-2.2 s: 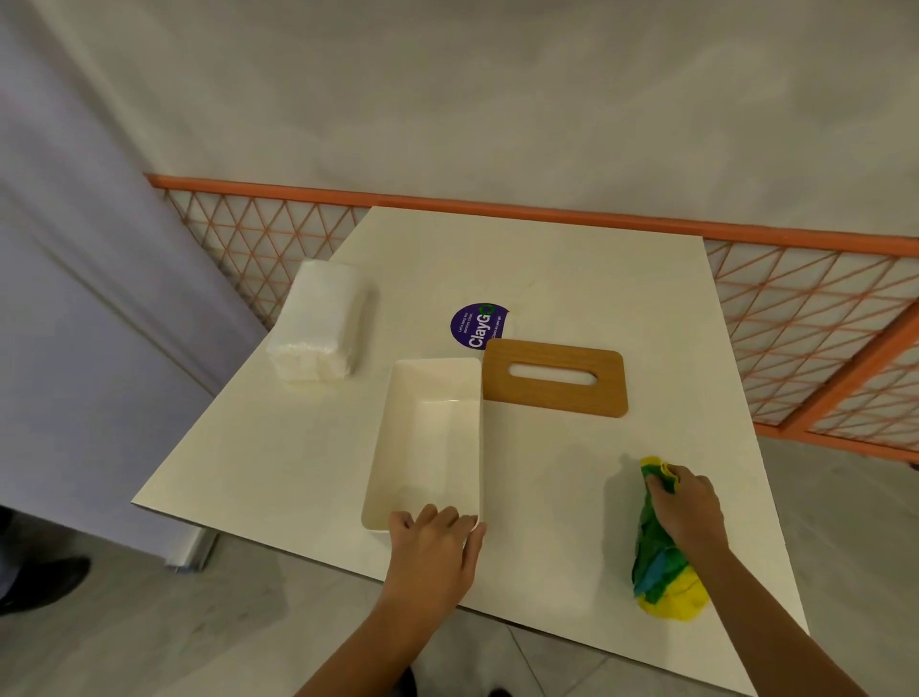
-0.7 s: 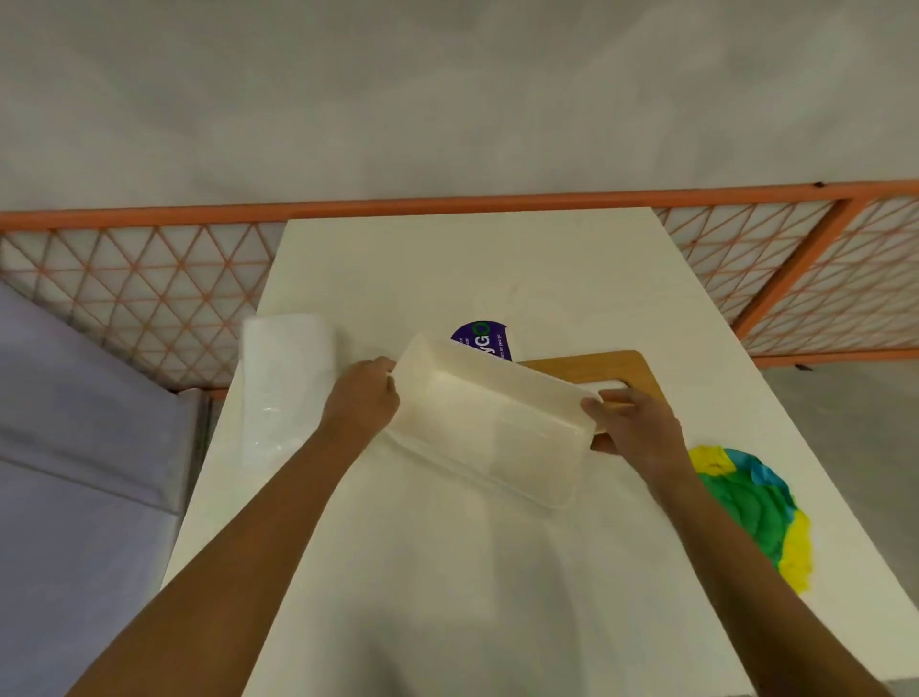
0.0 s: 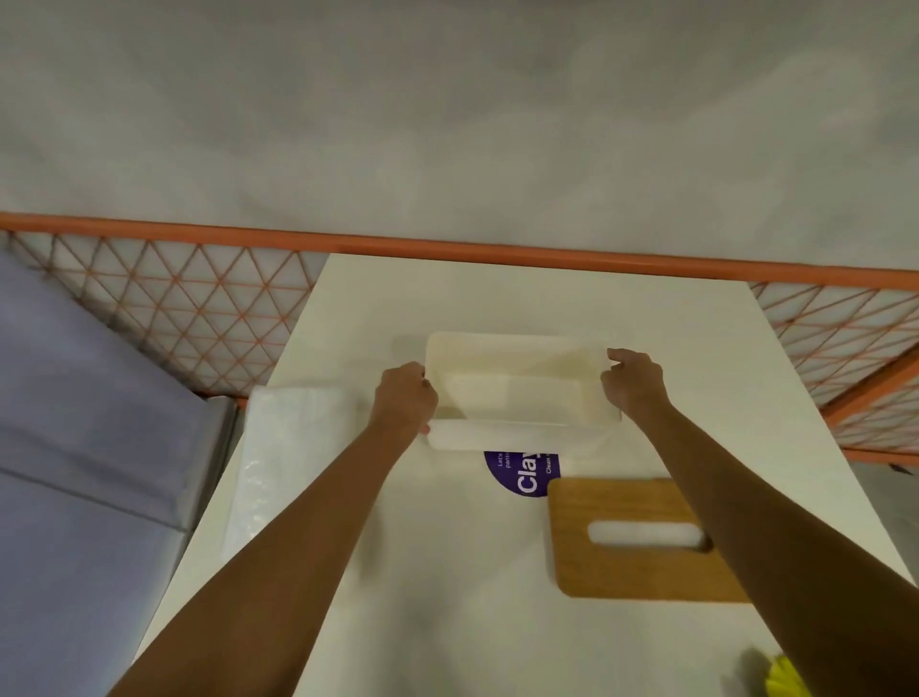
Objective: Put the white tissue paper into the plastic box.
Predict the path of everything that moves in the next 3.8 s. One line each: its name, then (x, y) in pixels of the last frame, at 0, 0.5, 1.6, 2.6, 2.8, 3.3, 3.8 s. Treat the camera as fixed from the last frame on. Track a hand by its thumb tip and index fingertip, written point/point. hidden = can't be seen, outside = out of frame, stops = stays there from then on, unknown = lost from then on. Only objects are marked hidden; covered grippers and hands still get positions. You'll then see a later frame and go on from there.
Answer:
clear plastic tissue pack: (292, 463) (292, 463) (335, 473) (316, 441) (314, 441) (355, 484) (351, 473)
left hand: (419, 382)/(424, 378) (415, 372)/(414, 359) (346, 581)/(287, 506) (330, 528)/(261, 451) (326, 521)/(266, 455) (345, 608)/(304, 529) (336, 599)/(335, 597)
right hand: (616, 373)/(610, 349) (600, 362)/(602, 341) (386, 587)/(391, 574) (358, 511)/(367, 508) (351, 523)/(357, 526) (443, 518)/(434, 536) (388, 580)/(394, 565)

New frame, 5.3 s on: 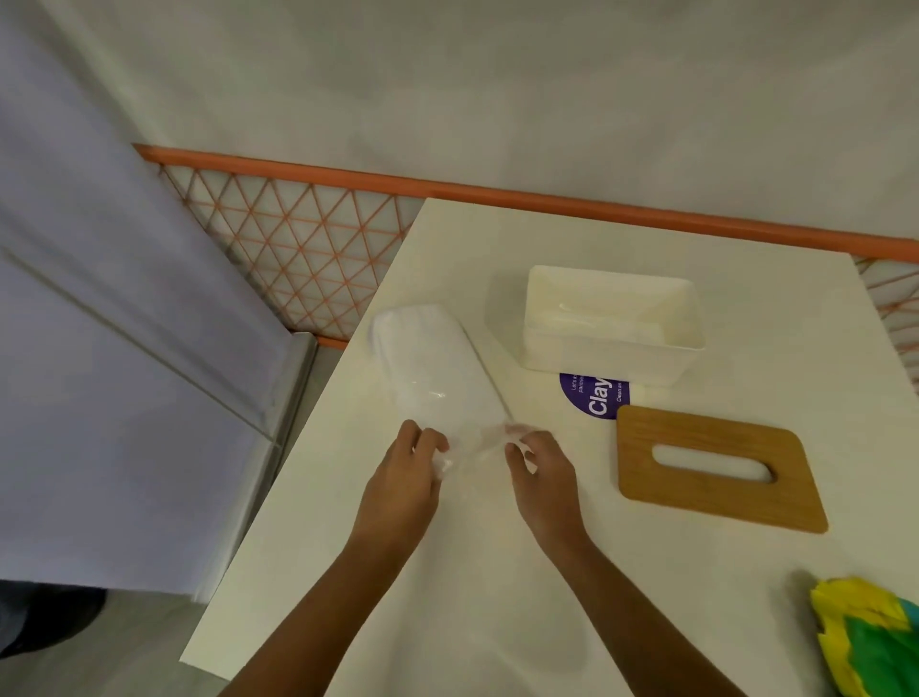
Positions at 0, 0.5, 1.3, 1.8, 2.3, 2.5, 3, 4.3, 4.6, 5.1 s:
clear plastic tissue pack: (438, 382) (454, 405) (449, 424) (448, 431) (450, 444) (451, 443) (453, 445) (475, 435) stops
stack of white tissues: hidden hidden hidden hidden (512, 424) (516, 426) (529, 428) (681, 323) (645, 294) (611, 315)
left hand: (444, 457)/(447, 429) (516, 489)/(530, 437) (484, 465)/(467, 365) (485, 469)/(449, 384) (475, 481)/(446, 396) (476, 482)/(446, 399) (476, 481)/(447, 399) (613, 307)/(598, 300) (567, 281)/(558, 263) (546, 292)/(550, 267)
right hand: (512, 444)/(506, 428) (555, 448)/(542, 443) (551, 417)/(532, 407) (549, 392)/(530, 386) (559, 407)/(555, 397) (543, 422)/(535, 415) (562, 414)/(554, 414) (744, 296)/(747, 283) (713, 278)/(713, 267) (666, 316)/(667, 310)

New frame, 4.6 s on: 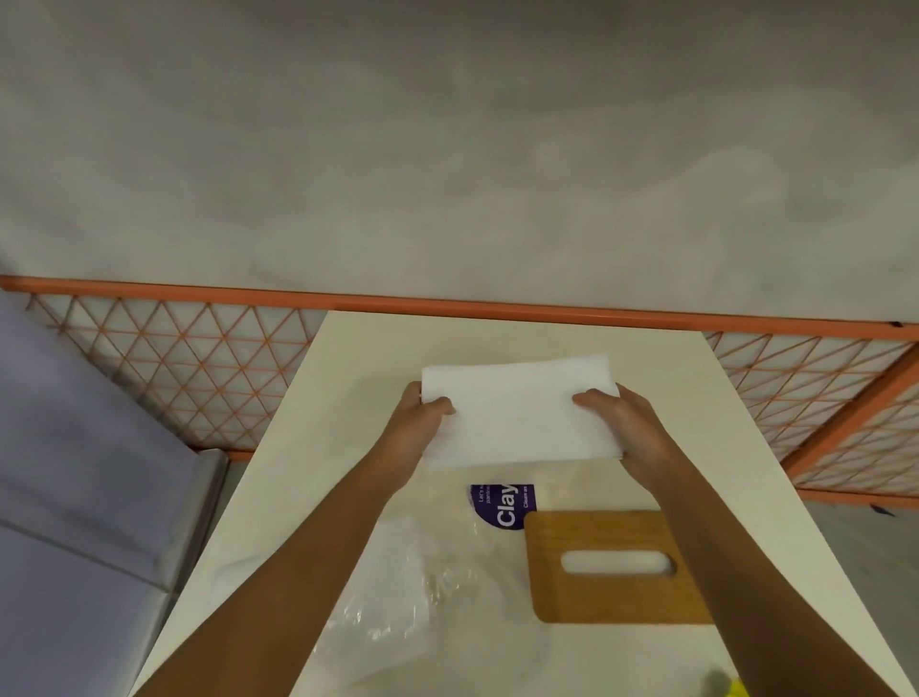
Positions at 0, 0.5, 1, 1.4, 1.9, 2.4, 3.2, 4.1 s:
clear plastic tissue pack: (359, 601) (359, 601) (359, 601) (359, 601) (343, 597) (335, 603) (339, 601) (342, 598)
stack of white tissues: (520, 411) (505, 421) (506, 430) (496, 435) stops
stack of white tissues: hidden hidden hidden hidden hidden hidden (401, 569) (425, 553)
left hand: (448, 405)/(441, 384) (440, 406)/(444, 378) (453, 414)/(444, 399) (459, 432)/(453, 407) (390, 567)/(363, 507) (384, 636)/(346, 523) (378, 644)/(347, 523) (370, 644)/(348, 524)
right hand: (572, 394)/(573, 380) (553, 417)/(555, 408) (555, 423)/(554, 416) (549, 449)/(538, 444) (463, 550)/(458, 542) (433, 560)/(427, 536) (440, 546)/(438, 543) (463, 544)/(462, 530)

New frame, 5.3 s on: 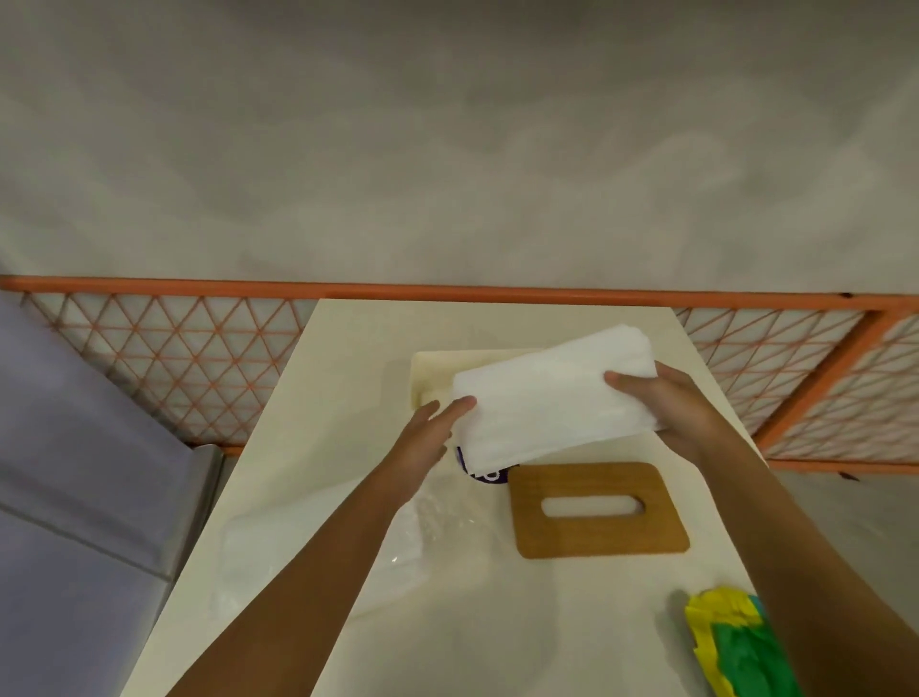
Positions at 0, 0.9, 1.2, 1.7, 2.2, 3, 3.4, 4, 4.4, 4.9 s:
stack of white tissues: (554, 400) (490, 334) (484, 380) (488, 398) (478, 398) stops
stack of white tissues: hidden hidden hidden hidden hidden hidden hidden (402, 513) (421, 510) (470, 475)
left hand: (478, 394)/(463, 405) (429, 333)/(426, 320) (428, 364)/(423, 346) (432, 381)/(432, 385) (434, 385)/(419, 364) (382, 579)/(348, 472) (382, 574)/(351, 470) (381, 574)/(348, 471) (379, 576)/(347, 473) (401, 535)/(356, 450)
right hand: (602, 374)/(606, 357) (524, 333)/(531, 326) (523, 375)/(530, 368) (525, 390)/(533, 381) (524, 400)/(516, 396) (424, 500)/(417, 494) (416, 519)/(414, 494) (426, 505)/(425, 501) (458, 486)/(448, 480) (495, 452)/(499, 438)

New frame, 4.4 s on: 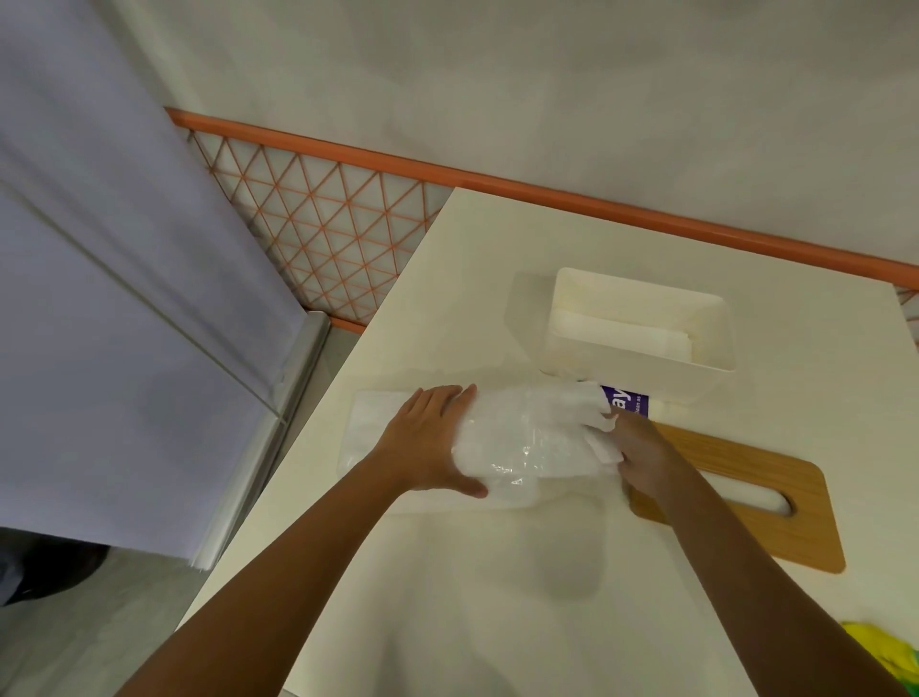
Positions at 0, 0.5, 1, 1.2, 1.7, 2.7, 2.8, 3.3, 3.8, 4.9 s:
clear plastic tissue pack: (457, 448) (462, 451) (492, 438) (492, 438) (492, 438) (492, 438) (492, 438) (458, 453) (452, 449) (448, 447)
stack of white tissues: (534, 434) (600, 417) (733, 363) (732, 341) (658, 300) (621, 335) stops
left hand: (489, 486)/(473, 378) (528, 458)/(489, 358) (636, 337)/(583, 309) (653, 333)/(628, 316) (587, 273)/(580, 250) (589, 313)/(579, 296) (583, 317)/(574, 294) (516, 398)/(494, 354) (485, 489)/(462, 382) (487, 483)/(467, 382)
right hand: (584, 424)/(576, 414) (644, 402)/(646, 386) (826, 344)/(822, 328) (826, 333)/(820, 319) (729, 305)/(725, 293) (715, 352)/(704, 339) (700, 370)/(690, 361) (576, 438)/(580, 429) (544, 449)/(538, 417) (528, 440)/(527, 431)

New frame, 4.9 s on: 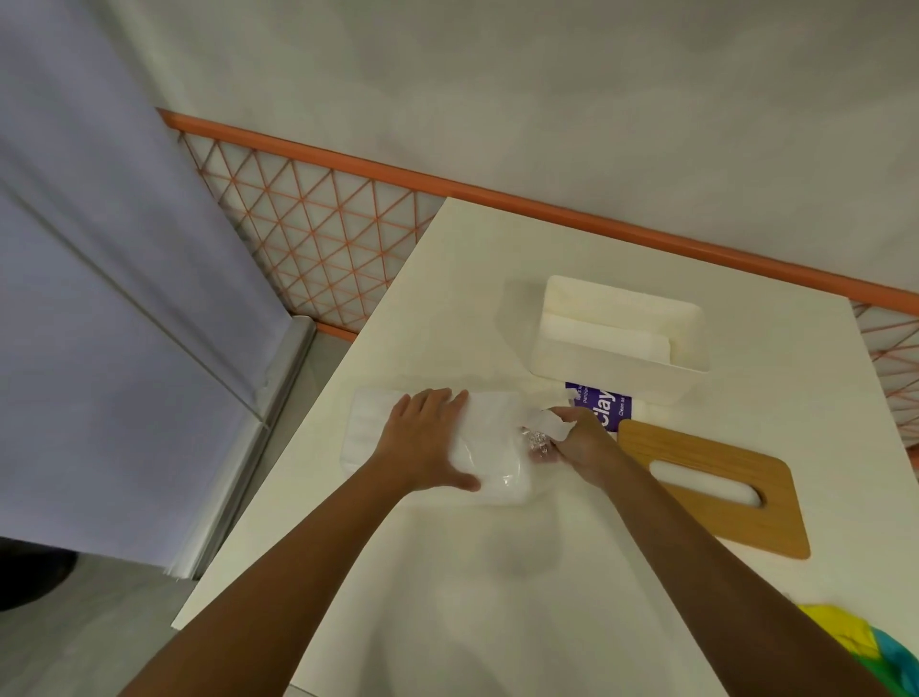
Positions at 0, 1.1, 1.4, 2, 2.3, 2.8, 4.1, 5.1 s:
stack of white tissues: hidden (512, 433) (533, 430) (632, 406) (710, 357) (671, 336) (613, 340) (613, 340)
left hand: (484, 476)/(465, 381) (490, 482)/(465, 383) (488, 476)/(462, 383) (555, 416)/(506, 351) (629, 344)/(577, 327) (597, 314)/(595, 293) (584, 315)/(578, 290) (493, 493)/(476, 391)
right hand: (522, 436)/(521, 429) (542, 428)/(540, 419) (576, 428)/(571, 414) (697, 384)/(694, 363) (799, 350)/(794, 322) (743, 350)/(736, 327) (691, 351)/(679, 337) (541, 444)/(533, 436)

